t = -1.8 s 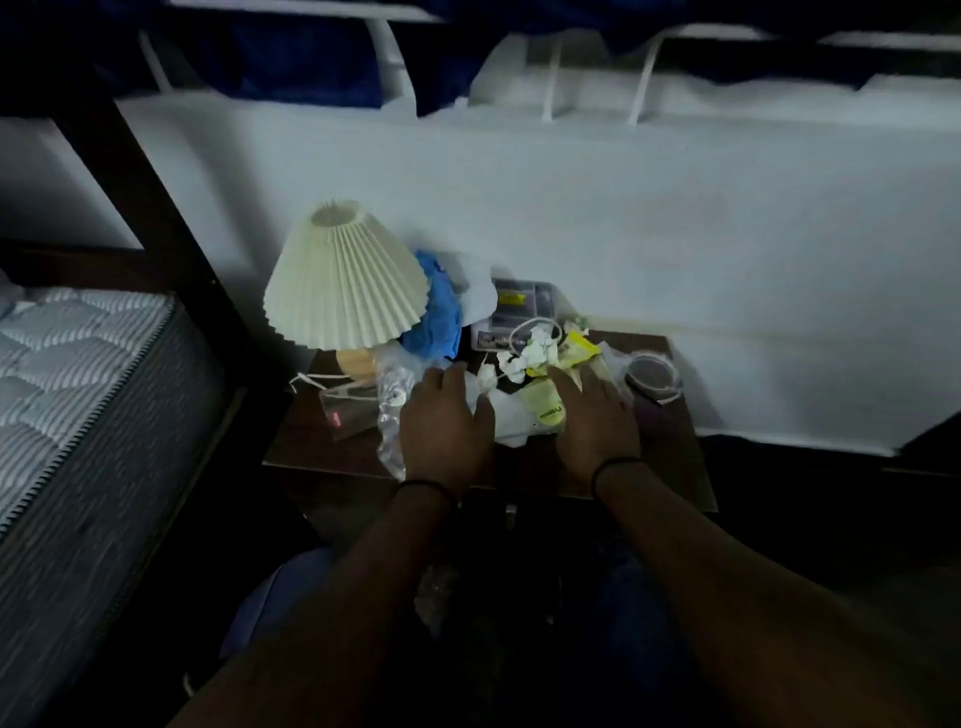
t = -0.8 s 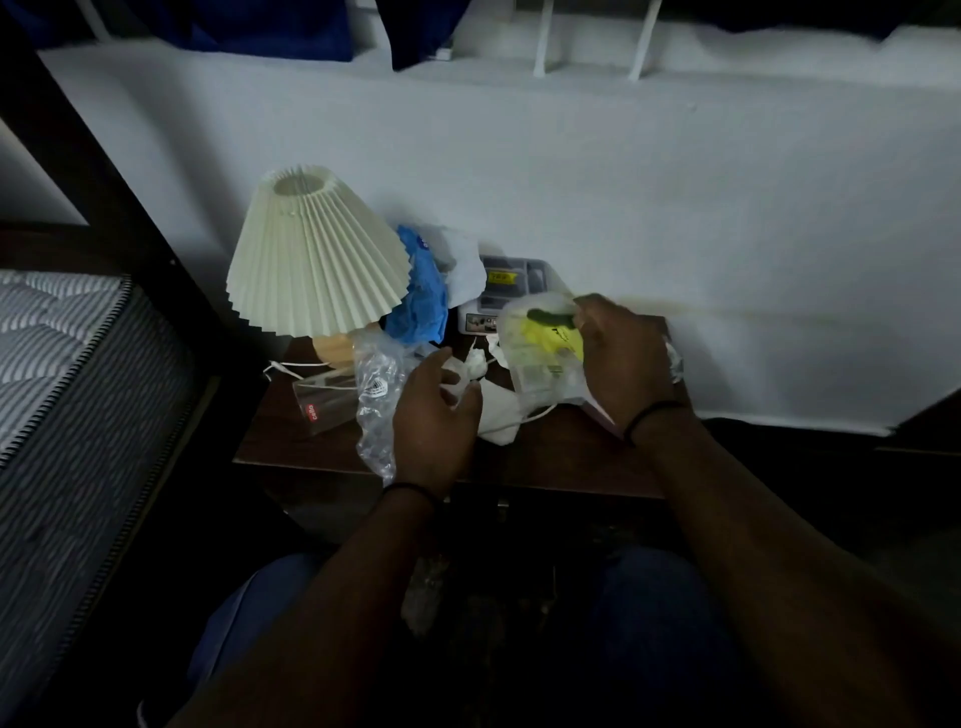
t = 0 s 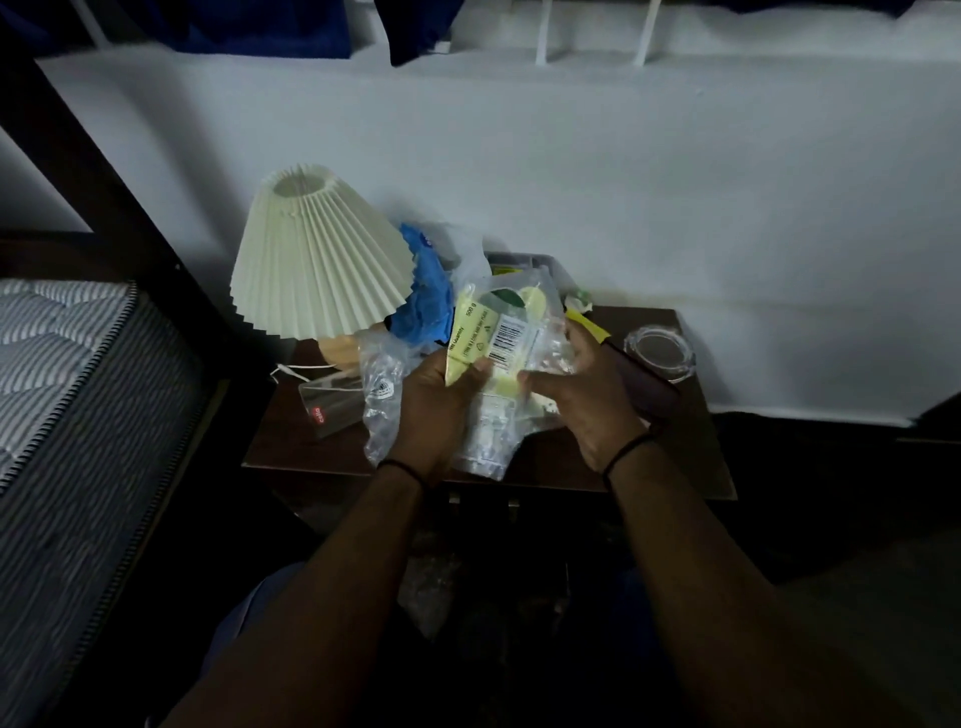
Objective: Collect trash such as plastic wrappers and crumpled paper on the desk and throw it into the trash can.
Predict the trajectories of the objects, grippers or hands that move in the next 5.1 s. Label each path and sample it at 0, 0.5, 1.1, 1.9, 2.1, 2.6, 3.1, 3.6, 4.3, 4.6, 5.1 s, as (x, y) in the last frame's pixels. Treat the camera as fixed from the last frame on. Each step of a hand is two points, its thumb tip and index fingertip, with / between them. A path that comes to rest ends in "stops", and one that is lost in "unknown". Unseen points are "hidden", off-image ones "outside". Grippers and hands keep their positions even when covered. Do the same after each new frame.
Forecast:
clear plastic packet with yellow label: (503, 357) (500, 409) (506, 408) (513, 404) (521, 411) (503, 405) (509, 386) (512, 388) (525, 404) (600, 390) (719, 370)
large crumpled white and green paper: (525, 335) (525, 335) (528, 327) (518, 338) (490, 362) (497, 366) (485, 366) (492, 362) (505, 394) hidden hidden
yellow sachet wrapper: (589, 326) (589, 326) (589, 326) (589, 326) (589, 326) (589, 326) (559, 334) (556, 330) (532, 355) (559, 365) (704, 323)
left hand: (487, 364)/(488, 351) (489, 405)/(497, 395) (473, 388)/(473, 373) (489, 385)/(484, 362) (501, 365)/(494, 367) (497, 355)/(521, 367) (489, 384)/(481, 369) (488, 384)/(481, 366) (494, 347)/(523, 355) (551, 388)/(550, 355) (727, 353)/(715, 370)
right hand: (515, 376)/(533, 330) (556, 405)/(522, 378) (541, 343)/(533, 332) (534, 341)/(532, 328) (529, 350)/(521, 334) (515, 374)/(507, 378) (572, 360)/(572, 346) (560, 340)/(565, 346) (551, 405)/(535, 398) (616, 367)/(623, 358) (759, 366)/(741, 346)

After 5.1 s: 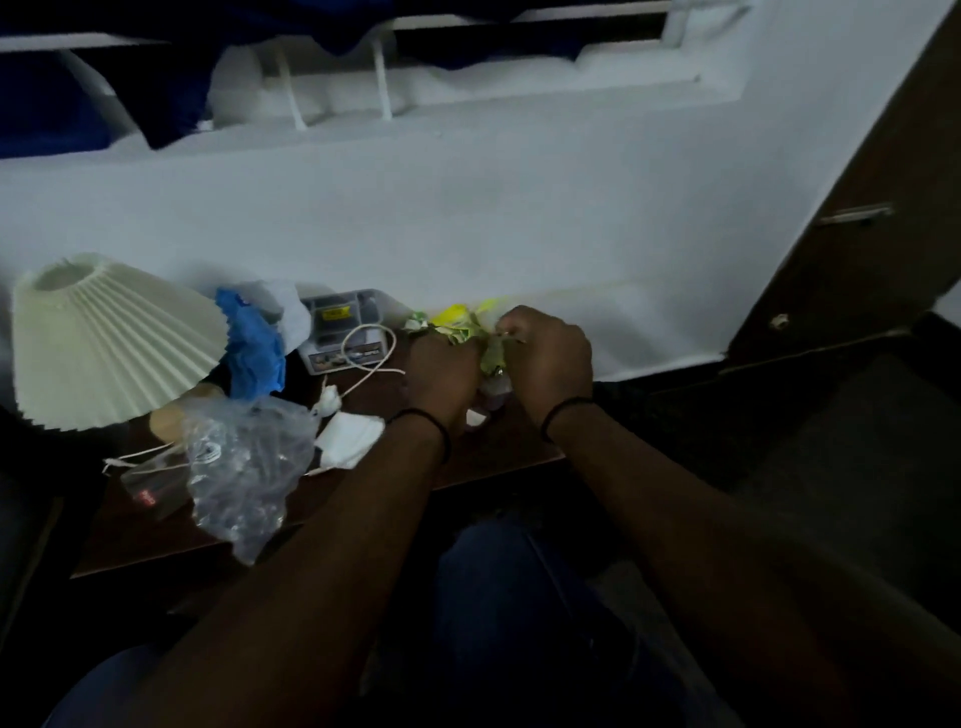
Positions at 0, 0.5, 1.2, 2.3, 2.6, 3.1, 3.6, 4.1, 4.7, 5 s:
clear plastic packet with yellow label: (486, 354) (559, 350) (601, 446) hidden hidden hidden hidden hidden hidden hidden
crumpled clear plastic bag: (248, 468) (248, 468) (248, 468) (248, 468) (271, 442) (273, 435) (306, 412) (332, 406) (343, 429) (339, 429)
left hand: (489, 339)/(485, 355) (570, 352)/(574, 349) (593, 389)/(582, 385) (211, 450)/(202, 445) (242, 474)/(175, 487) (223, 474)/(220, 480) (247, 456)/(248, 467) (283, 431)/(290, 426) (311, 423)/(286, 392) (324, 453)/(288, 409)
right hand: (511, 343)/(498, 330) (591, 348)/(590, 344) (610, 445)/(618, 432) (319, 423)/(317, 428) (304, 457)/(317, 442) (279, 458)/(308, 428) (316, 433)/(338, 394) (303, 446)/(318, 358) (319, 425)/(316, 406) (318, 425)/(326, 413)

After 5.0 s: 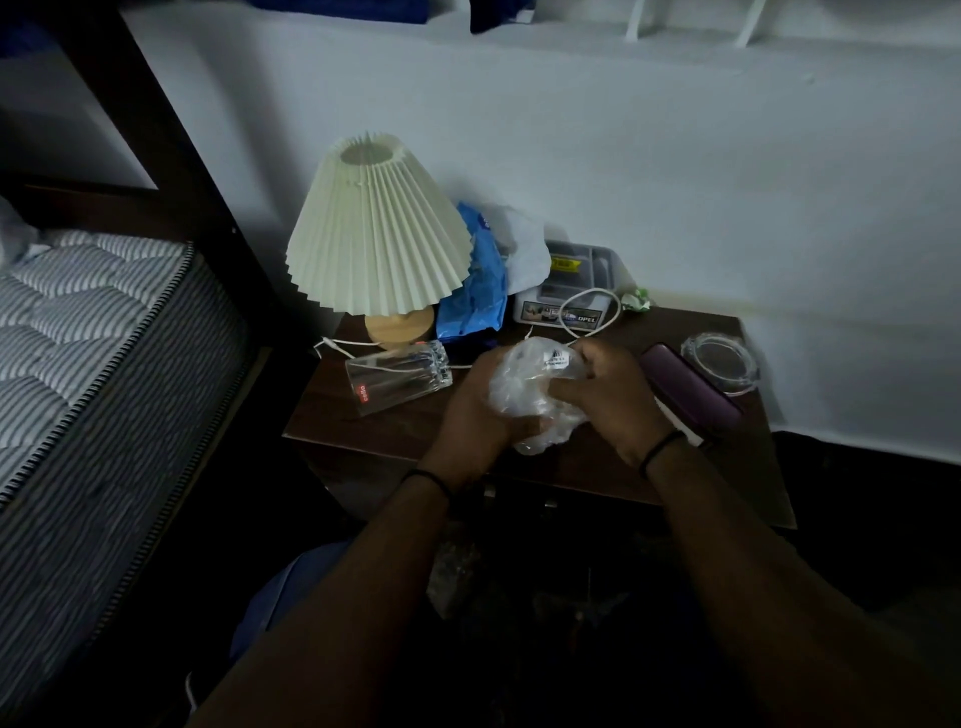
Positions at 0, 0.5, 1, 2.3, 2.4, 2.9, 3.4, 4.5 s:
crumpled clear plastic bag: (538, 390) (494, 362) (497, 364) (500, 357) (499, 358) (510, 368) hidden hidden
blue and white plastic mailer: (486, 275) (486, 275) (474, 277) (512, 247) (516, 244) (605, 298) (560, 389) (791, 397)
left hand: (546, 421)/(523, 360) (492, 391)/(479, 353) (499, 390)/(482, 348) (506, 384)/(476, 343) (504, 385)/(475, 348) (521, 388)/(498, 361) (569, 354)/(576, 384) (846, 403)/(811, 279)
right hand: (544, 387)/(555, 377) (510, 276)/(528, 237) (472, 274)/(507, 261) (533, 216)/(552, 217) (543, 214)/(564, 217) (660, 252)/(686, 252) (609, 369)/(598, 343) (800, 389)/(819, 382)

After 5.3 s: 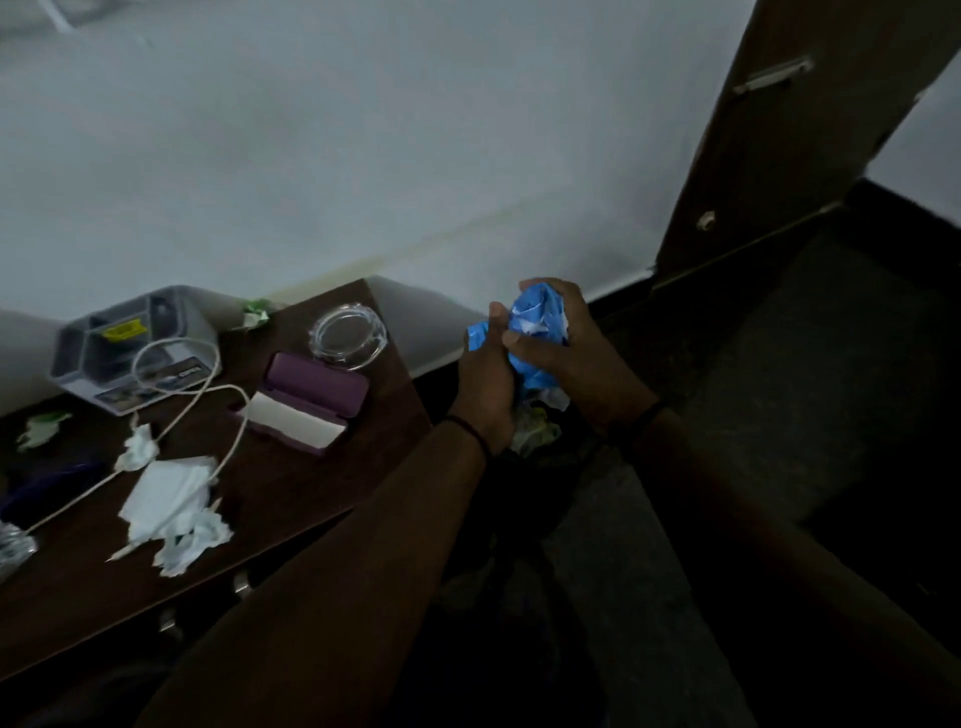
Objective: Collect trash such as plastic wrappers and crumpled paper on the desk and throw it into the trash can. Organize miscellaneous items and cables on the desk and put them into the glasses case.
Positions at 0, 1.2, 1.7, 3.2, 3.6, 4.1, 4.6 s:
blue and white plastic mailer: (532, 333) (471, 376) stops
left hand: (493, 307)/(533, 317) (196, 417)/(198, 450) outside outside (100, 557)/(99, 561) (97, 561)/(136, 559) (55, 522)/(87, 527)
right hand: (508, 342)/(526, 296) (306, 344)/(349, 361) outside (67, 501)/(79, 510) (156, 544)/(214, 492) (166, 553)/(202, 521) (138, 436)/(139, 438)

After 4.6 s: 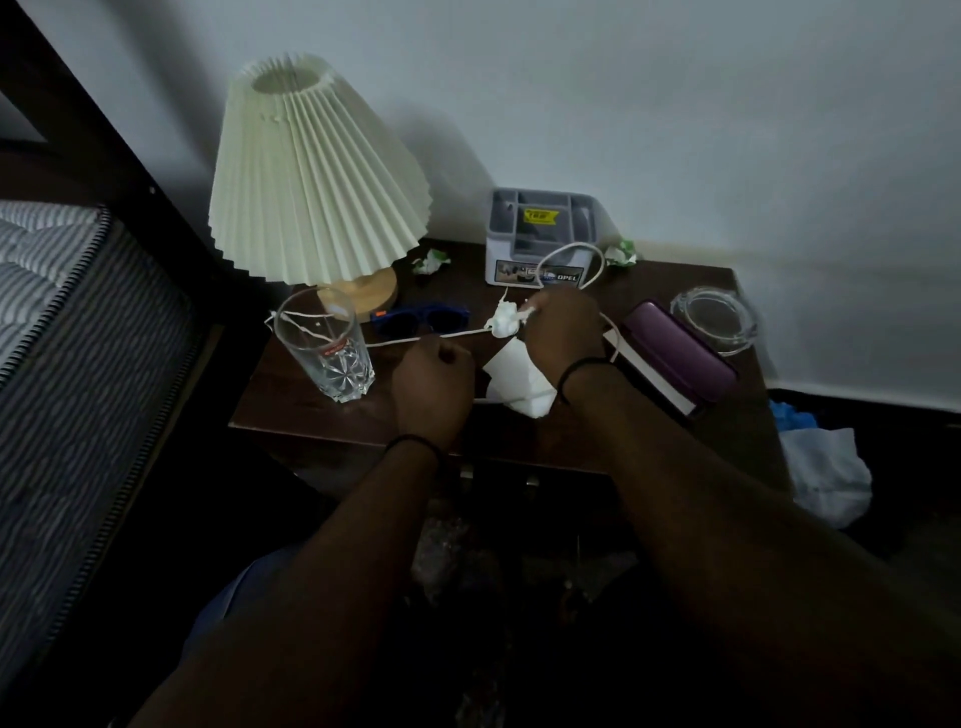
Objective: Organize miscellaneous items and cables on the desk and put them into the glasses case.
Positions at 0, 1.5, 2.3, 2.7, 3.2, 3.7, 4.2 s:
small white paper wad: (506, 318) (472, 319) (416, 315) (435, 316) (519, 356) (499, 338) (505, 334)
crumpled white and green wrapper: (431, 261) (431, 261) (427, 270) (454, 269) (500, 329) (492, 311) (500, 305)
left hand: (459, 350)/(463, 365) (466, 327)/(469, 317) (420, 306)/(431, 332) (448, 323)/(457, 333) (518, 326)/(535, 336) (502, 311)/(517, 314) (509, 307)/(523, 312)
right hand: (536, 315)/(524, 315) (469, 294)/(450, 328) (426, 267)/(422, 256) (452, 277)/(451, 271) (524, 318)/(518, 329) (630, 269)/(627, 263) (643, 254)/(645, 257)

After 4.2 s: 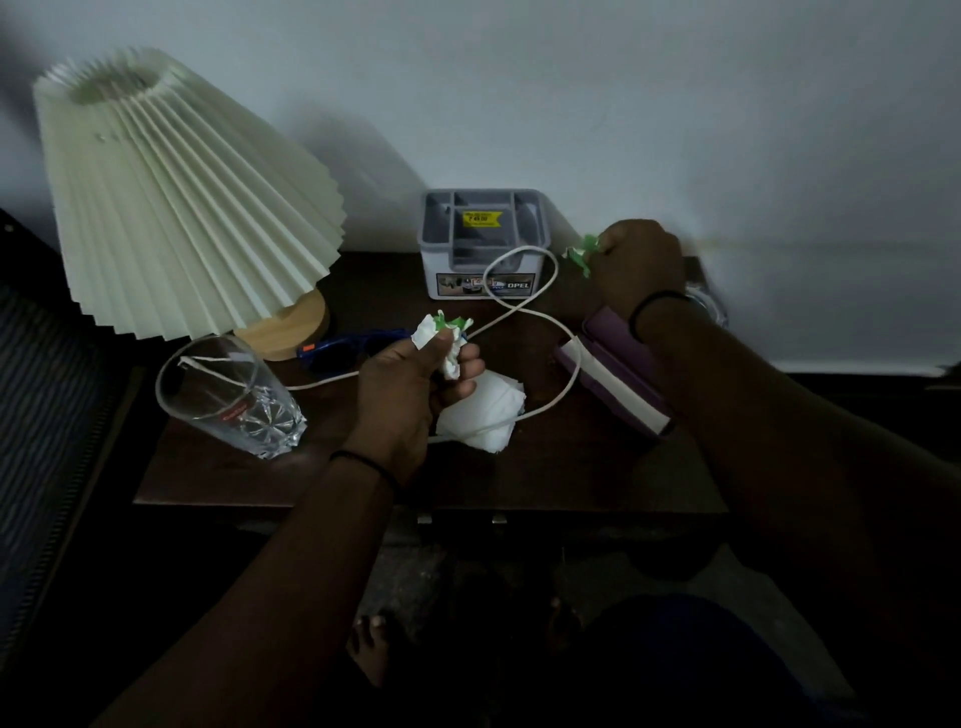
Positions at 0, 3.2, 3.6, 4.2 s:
small crumpled green wrapper: (583, 252) (845, 461) stops
purple glasses case: (619, 372) (639, 370) (692, 313) (586, 333)
left hand: (449, 332)/(467, 335) (520, 413)/(536, 425) (423, 422)/(440, 436) (427, 400)/(421, 421)
right hand: (598, 253)/(601, 255) (707, 367)/(713, 380) (808, 331)/(813, 336) (673, 357)/(685, 351)

